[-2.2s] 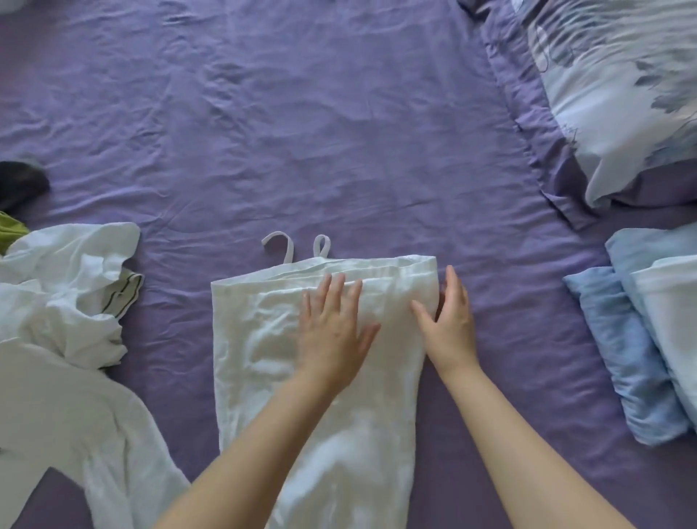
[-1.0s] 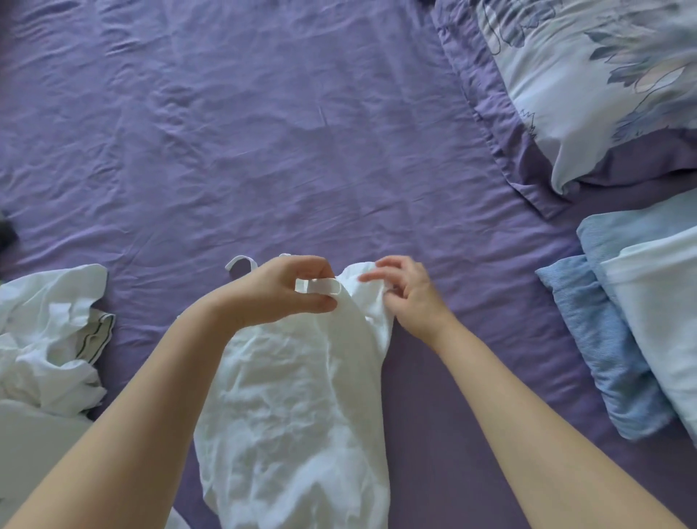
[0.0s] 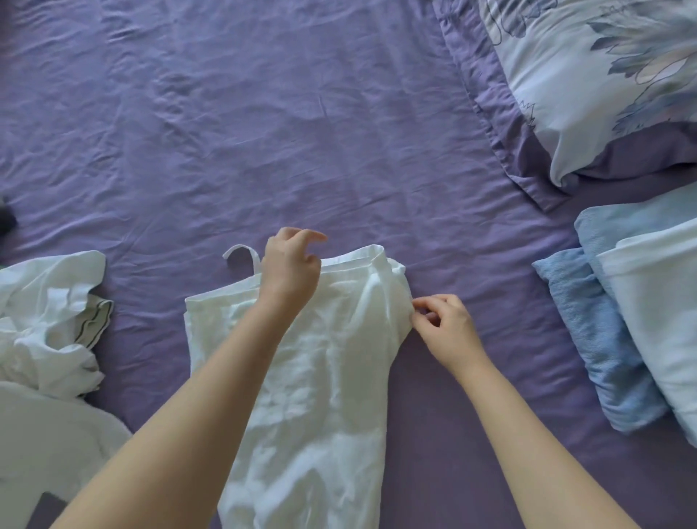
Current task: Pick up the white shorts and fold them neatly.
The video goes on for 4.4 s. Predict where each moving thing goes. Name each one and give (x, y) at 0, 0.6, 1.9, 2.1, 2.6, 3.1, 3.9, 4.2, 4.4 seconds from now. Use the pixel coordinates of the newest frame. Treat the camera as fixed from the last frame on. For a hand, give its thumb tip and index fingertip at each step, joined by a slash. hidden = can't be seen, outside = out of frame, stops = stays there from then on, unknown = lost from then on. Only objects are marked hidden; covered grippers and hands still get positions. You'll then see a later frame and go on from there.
white shorts: (310, 387) (308, 390) (293, 398) (293, 398) (282, 409) (222, 406) (270, 346) (269, 345) (262, 349)
left hand: (304, 256)/(322, 239) (211, 316)/(206, 312) (286, 385)/(289, 359) (274, 403)/(257, 355) (256, 491)/(202, 461) (152, 422)/(123, 387) (220, 346)/(182, 326) (221, 332)/(168, 339) (217, 332)/(212, 333)
right hand: (409, 312)/(406, 306) (407, 298)/(421, 313) (287, 363)/(283, 324) (309, 349)/(317, 305) (321, 488)/(344, 435) (309, 390)/(316, 363) (336, 329)/(344, 288) (327, 326)/(399, 289) (331, 324)/(381, 281)

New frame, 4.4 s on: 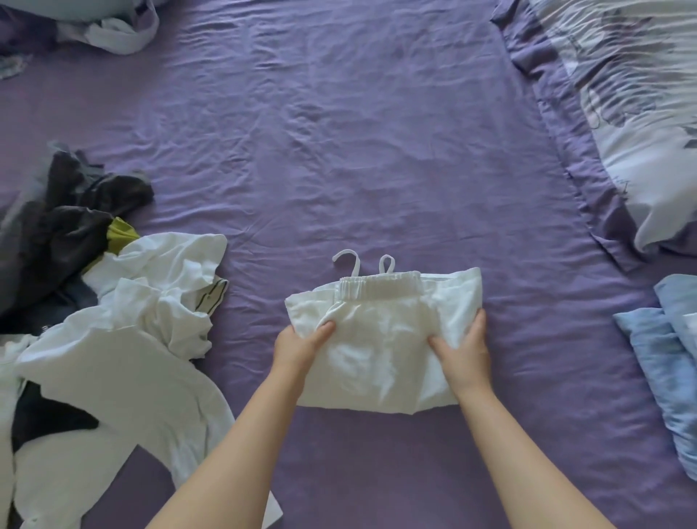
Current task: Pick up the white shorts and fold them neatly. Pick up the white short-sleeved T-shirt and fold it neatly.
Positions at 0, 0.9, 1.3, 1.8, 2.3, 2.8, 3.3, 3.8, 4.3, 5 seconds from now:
white shorts: (383, 344) outside outside outside outside stops
white short-sleeved T-shirt: (125, 387) (125, 387) (125, 387) (125, 387) (125, 387) (125, 387) (125, 387) (125, 387) (125, 387) outside
left hand: (334, 323)/(322, 324) outside/(682, 258) outside outside (694, 509)/(634, 455) outside outside outside outside/(17, 384) outside
right hand: (431, 336)/(480, 306) outside outside outside (693, 472)/(677, 420) outside outside (38, 423)/(77, 385) (95, 323)/(90, 298) outside

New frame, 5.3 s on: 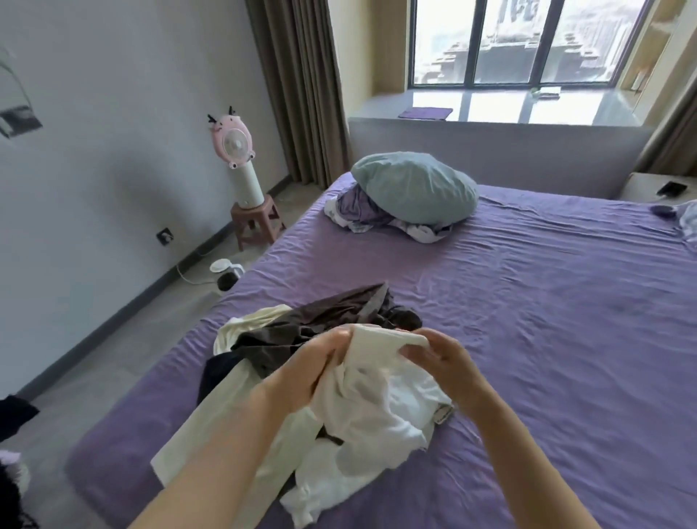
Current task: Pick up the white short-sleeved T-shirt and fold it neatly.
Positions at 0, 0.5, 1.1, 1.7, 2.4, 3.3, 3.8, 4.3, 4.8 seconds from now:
white short-sleeved T-shirt: (365, 404) (350, 450) outside outside outside outside outside outside outside
left hand: (359, 333)/(382, 336) (339, 353)/(345, 337) (183, 283)/(193, 295) (417, 516)/outside outside outside/(619, 493) (530, 486)/(512, 511) (520, 485)/(511, 505) (522, 425)/(516, 429)
right hand: (399, 353)/(397, 346) (344, 336)/(365, 344) (444, 525)/outside outside unknown

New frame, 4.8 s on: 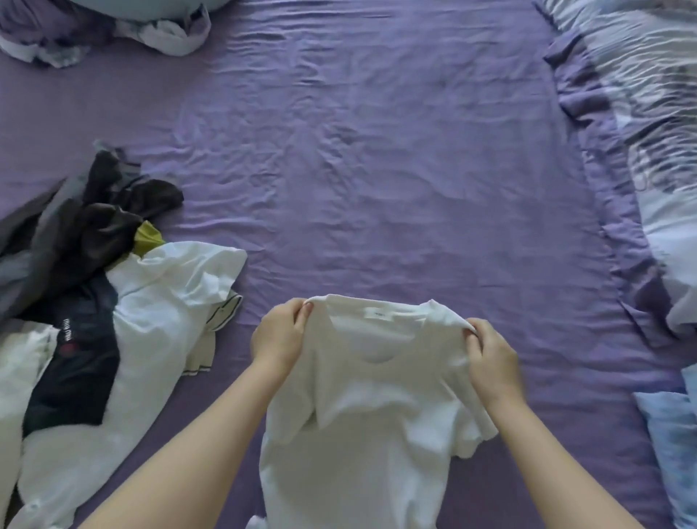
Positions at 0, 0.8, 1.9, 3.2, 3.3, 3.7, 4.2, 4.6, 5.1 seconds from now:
white short-sleeved T-shirt: (365, 442) (382, 367) (390, 389) (355, 363) (361, 365) (384, 372) (384, 372) (379, 399) (369, 414)
left hand: (307, 298)/(309, 302) (395, 304)/(409, 282) (420, 347)/(420, 307) (239, 302)/(236, 286) (236, 307)/(235, 278) (274, 345)/(271, 319) (286, 421)/(262, 385) (297, 487)/(294, 506) outside
right hand: (469, 330)/(459, 329) (457, 300)/(474, 297) (467, 333)/(459, 306) (292, 259)/(289, 249) (289, 275)/(289, 256) (275, 316)/(274, 279) (325, 446)/(336, 421) (430, 519)/(397, 467) outside/(452, 488)

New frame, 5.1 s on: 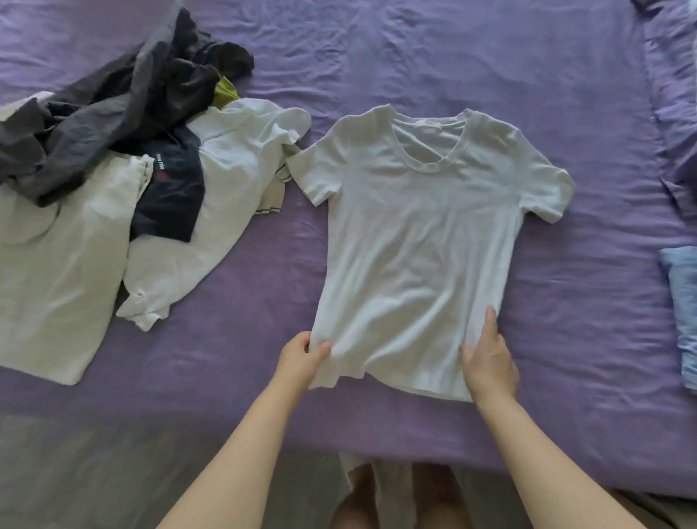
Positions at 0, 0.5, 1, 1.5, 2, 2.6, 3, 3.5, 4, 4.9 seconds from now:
white short-sleeved T-shirt: (419, 256) (417, 269) (422, 274) (422, 274) (428, 244) (448, 218) (428, 228) (423, 237) (419, 232) (422, 258)
left hand: (328, 343)/(328, 343) (301, 372)/(298, 364) (412, 387)/(415, 370) (430, 367)/(429, 354) (501, 212)/(505, 202) (536, 129)/(514, 146) (475, 168)/(477, 147) (343, 178)/(352, 156) (323, 164)/(317, 163) (384, 195)/(368, 162)
right hand: (466, 343)/(490, 309) (501, 383)/(527, 363) (522, 404)/(514, 363) (502, 353)/(500, 336) (559, 202)/(582, 202) (502, 172)/(503, 167) (478, 195)/(496, 163) (392, 204)/(401, 175) (348, 179)/(357, 152) (404, 268)/(410, 247)

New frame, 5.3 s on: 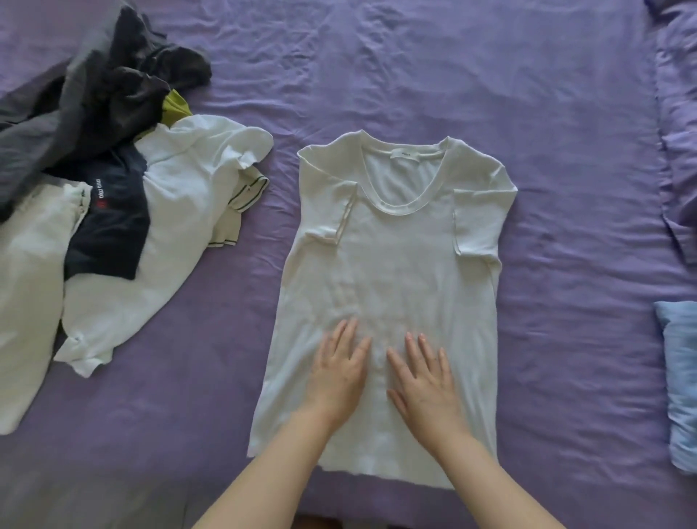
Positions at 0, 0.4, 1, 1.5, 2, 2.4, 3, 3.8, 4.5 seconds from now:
white short-sleeved T-shirt: (392, 300) (391, 305) (390, 307) (399, 278) (399, 260) (402, 255) (397, 241) (402, 228) (394, 223)
left hand: (363, 375)/(369, 343) (348, 473)/(353, 467) (370, 432)/(356, 427) (338, 258)/(343, 259) (371, 267)/(367, 238) (328, 257)/(337, 245) (329, 175)/(321, 190) (327, 148)/(310, 129) (464, 193)/(463, 176)
right hand: (395, 406)/(396, 361) (387, 468)/(391, 457) (396, 433)/(399, 432) (433, 273)/(447, 278) (435, 221)/(448, 215) (447, 226)/(455, 220) (456, 201)/(468, 207) (490, 163)/(498, 157) (472, 210)/(492, 181)

